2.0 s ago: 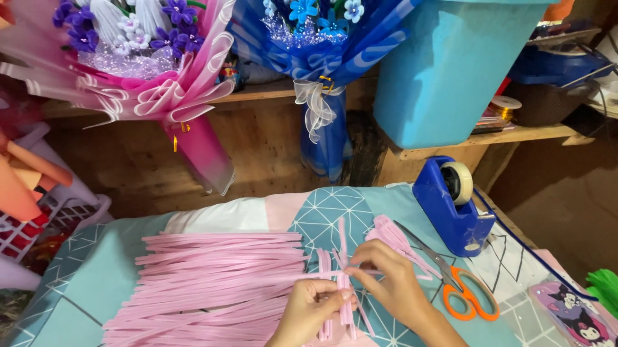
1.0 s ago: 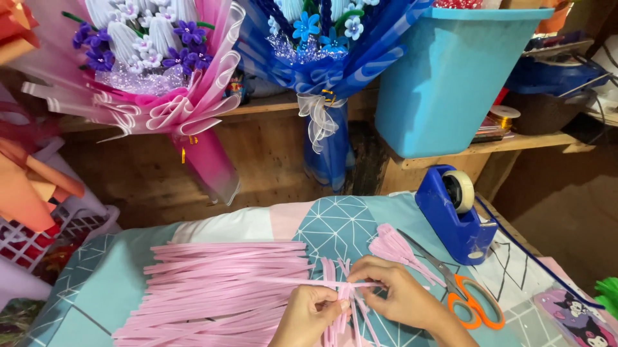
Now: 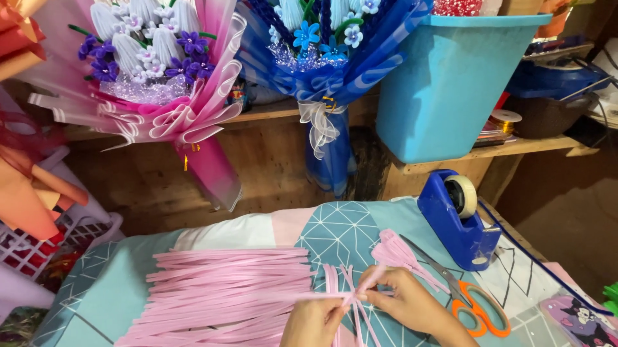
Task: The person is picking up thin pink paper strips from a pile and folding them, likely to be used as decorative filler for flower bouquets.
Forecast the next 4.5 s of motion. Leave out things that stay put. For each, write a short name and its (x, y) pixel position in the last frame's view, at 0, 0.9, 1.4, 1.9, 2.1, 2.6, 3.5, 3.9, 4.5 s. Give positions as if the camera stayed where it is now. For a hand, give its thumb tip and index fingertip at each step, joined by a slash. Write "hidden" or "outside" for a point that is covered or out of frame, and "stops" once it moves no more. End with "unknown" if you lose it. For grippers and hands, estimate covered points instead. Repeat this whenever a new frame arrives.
pink pipe-cleaner petal bundle: (347, 305) (348, 303) (347, 302) (346, 302) (345, 301) (346, 301) (352, 307) (352, 307) (319, 284)
left hand: (346, 308)/(345, 309) (356, 306)/(362, 313) (354, 304)/(360, 311) (355, 303)/(360, 314) (354, 303)/(357, 315) (344, 306)/(349, 310) (363, 322)/(365, 327) (361, 319)/(365, 314) (322, 286)/(326, 277)
right hand: (355, 296)/(358, 300) (354, 288)/(353, 283) (357, 290)/(356, 283) (355, 290)/(354, 282) (355, 290)/(354, 280) (351, 301)/(352, 292) (357, 303)/(361, 305) (358, 303)/(352, 303) (361, 272)/(358, 286)

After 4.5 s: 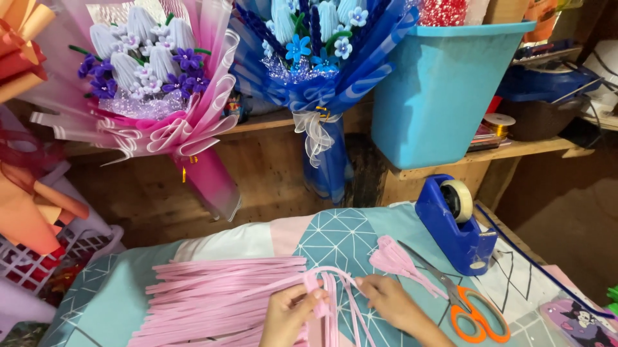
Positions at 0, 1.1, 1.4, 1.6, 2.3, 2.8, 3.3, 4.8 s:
pink pipe-cleaner petal bundle: (317, 292) (341, 317) (345, 317) (345, 318) (337, 317) (335, 315) (336, 317) (340, 318)
left hand: (320, 294)/(323, 284) (353, 327)/(353, 332) (354, 326)/(358, 323) (355, 327)/(358, 325) (346, 322)/(352, 328) (345, 323)/(347, 329) (344, 323)/(338, 338) (348, 322)/(332, 338)
right hand: (359, 278)/(356, 293) (346, 300)/(351, 301) (346, 302)/(351, 302) (346, 302)/(350, 301) (346, 303)/(339, 294) (353, 310)/(339, 302) (347, 302)/(345, 309) (343, 308)/(351, 315)

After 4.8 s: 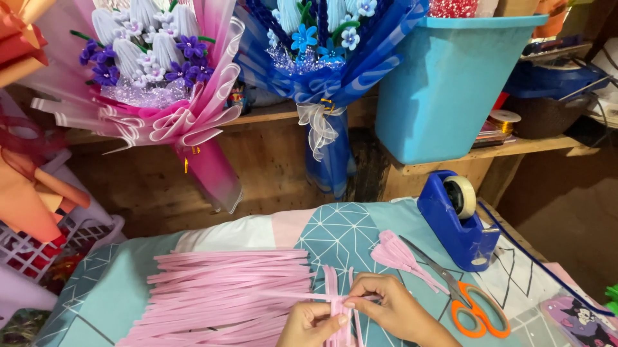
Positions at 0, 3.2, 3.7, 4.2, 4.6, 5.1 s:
pink pipe-cleaner petal bundle: (340, 311) (343, 314) (352, 334) (322, 318) (307, 317) (304, 318)
right hand: (343, 301)/(351, 308) (357, 314)/(349, 297) (367, 340)/(360, 342) (363, 297)/(358, 290) (336, 322)/(334, 324) (336, 316)/(333, 296)

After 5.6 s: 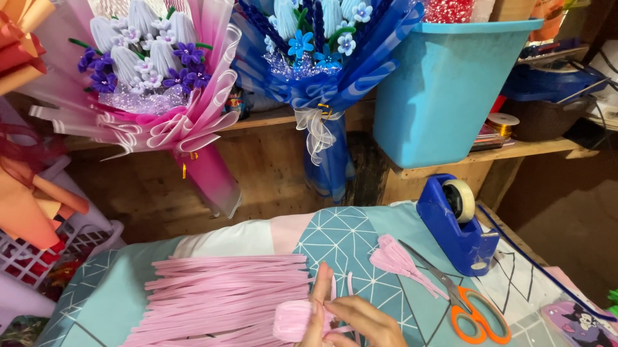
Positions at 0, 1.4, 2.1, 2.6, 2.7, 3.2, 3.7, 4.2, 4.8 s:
pink pipe-cleaner petal bundle: (297, 321) (314, 314) hidden hidden hidden (345, 341) (321, 324) (320, 319) (331, 329)
left hand: (318, 303)/(322, 270) (286, 284)/(312, 259) unknown
right hand: (323, 334)/(321, 306) (330, 326)/(339, 325) (315, 314)/(302, 325) unknown

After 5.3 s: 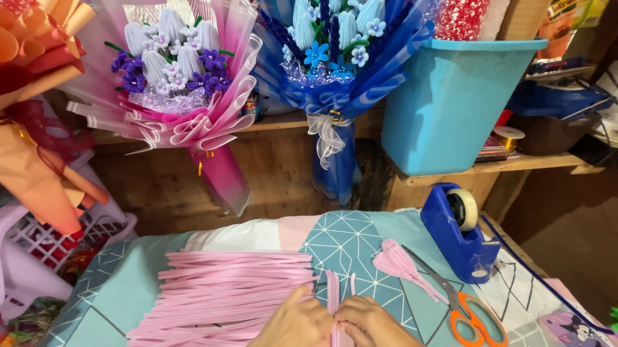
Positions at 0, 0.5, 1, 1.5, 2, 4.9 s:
pink pipe-cleaner petal bundle: (335, 330) (320, 330) (341, 273) (335, 288) (378, 267) (383, 259)
left hand: (328, 324)/(322, 329) (333, 319)/(329, 336) (345, 287)/(321, 249) (344, 295)/(340, 301) (278, 266)/(286, 263) (311, 280)/(314, 275)
right hand: (335, 326)/(335, 324) (338, 321)/(333, 310) (349, 297)/(351, 298) (339, 312)/(341, 317) (393, 287)/(386, 290) (336, 308)/(333, 313)

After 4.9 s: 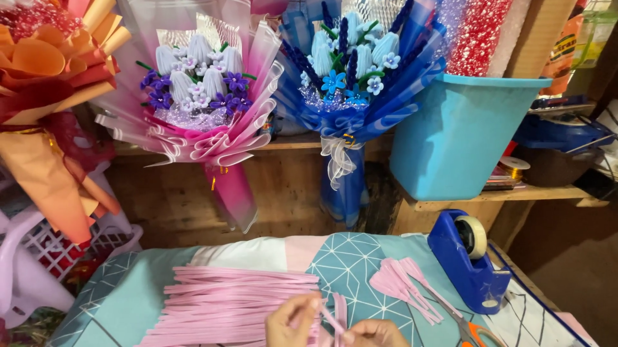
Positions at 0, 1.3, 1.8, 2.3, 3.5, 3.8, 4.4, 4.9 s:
crossed pink pipe cleaners: (332, 322) (387, 344) outside outside (351, 334) (356, 341) (360, 344) (354, 328)
left hand: (317, 302)/(321, 297) outside outside outside (351, 337)/outside (349, 346)/outside outside (353, 334)/(354, 340)
right hand: (341, 334)/(338, 339) (411, 316)/(403, 315) outside (361, 343)/outside (357, 334)/(353, 328) (366, 341)/(353, 341) (359, 341)/outside (365, 332)/(357, 321)

